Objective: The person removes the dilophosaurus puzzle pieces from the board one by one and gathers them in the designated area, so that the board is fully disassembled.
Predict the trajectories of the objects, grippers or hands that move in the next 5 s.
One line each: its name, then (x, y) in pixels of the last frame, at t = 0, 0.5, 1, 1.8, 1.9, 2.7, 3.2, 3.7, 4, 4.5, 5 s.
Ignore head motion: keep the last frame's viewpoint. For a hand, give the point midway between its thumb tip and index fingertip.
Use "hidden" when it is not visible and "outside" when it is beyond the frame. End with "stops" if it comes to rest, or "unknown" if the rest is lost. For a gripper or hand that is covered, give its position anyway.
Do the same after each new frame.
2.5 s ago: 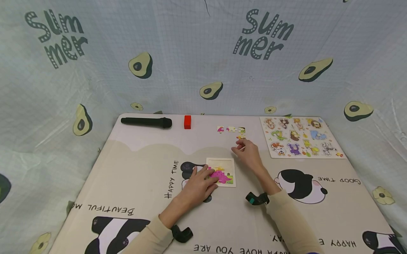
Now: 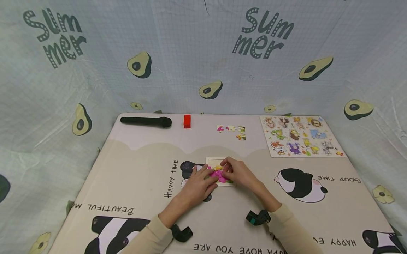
pink and yellow puzzle piece: (219, 169) (220, 168) (224, 154) (230, 140) stops
right hand: (219, 170) (220, 167) (224, 153) (231, 138) (231, 137) (230, 140) (228, 138) (229, 137) (230, 138) (224, 142) (216, 153)

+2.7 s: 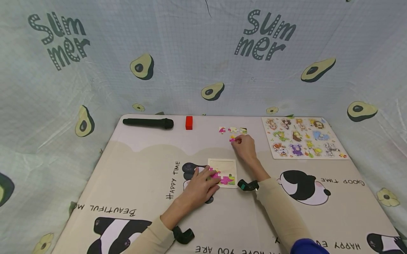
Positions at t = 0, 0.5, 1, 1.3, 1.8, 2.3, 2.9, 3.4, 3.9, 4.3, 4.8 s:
right hand: (232, 141) (230, 140) (231, 139) (232, 139) (226, 144) (218, 154) (213, 167) (213, 171) stops

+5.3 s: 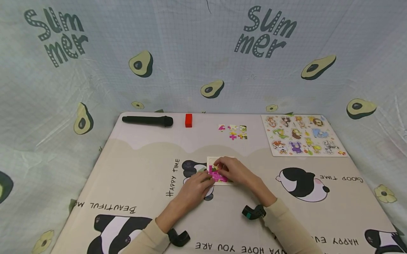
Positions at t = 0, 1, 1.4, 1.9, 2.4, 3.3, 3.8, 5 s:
pink and green edge puzzle piece: (213, 169) (216, 156) (218, 146) (221, 139) (222, 135) stops
right hand: (213, 169) (216, 154) (219, 145) (222, 137) (222, 134) (222, 136) (222, 135) (224, 146)

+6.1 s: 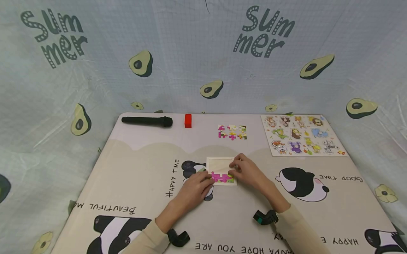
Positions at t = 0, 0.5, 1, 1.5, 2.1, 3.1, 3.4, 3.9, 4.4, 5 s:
green corner puzzle piece: (231, 179) (231, 177) (230, 177) (231, 177) (231, 176) (231, 170) (233, 162) (238, 152) (241, 146) (243, 144)
right hand: (227, 170) (227, 178) (227, 179) (227, 179) (228, 178) (230, 170) (233, 162) (238, 152) (241, 144) (244, 143)

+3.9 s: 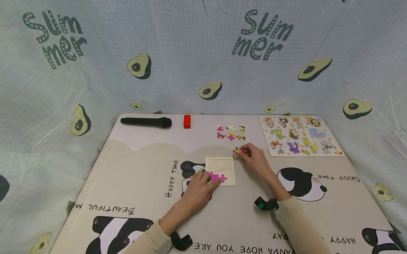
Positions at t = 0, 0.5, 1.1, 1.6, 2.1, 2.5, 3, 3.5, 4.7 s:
green corner puzzle piece: (237, 152) (240, 147) (242, 144) stops
right hand: (237, 152) (240, 145) (243, 143) (242, 143) (242, 143) (242, 143) (238, 147) (233, 155) (220, 173)

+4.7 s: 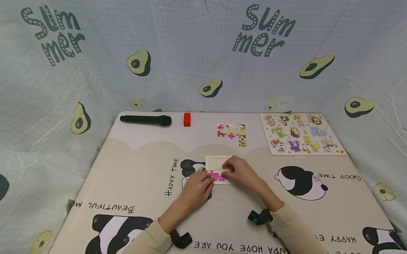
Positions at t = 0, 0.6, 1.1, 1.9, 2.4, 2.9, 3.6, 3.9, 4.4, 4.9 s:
mostly pink puzzle piece: (221, 177) (221, 177) (221, 176) (221, 175) (221, 167) (225, 155) (230, 145) (231, 143) stops
right hand: (220, 172) (219, 178) (219, 177) (220, 174) (222, 165) (226, 153) (231, 143) (231, 140) (231, 139) (231, 143)

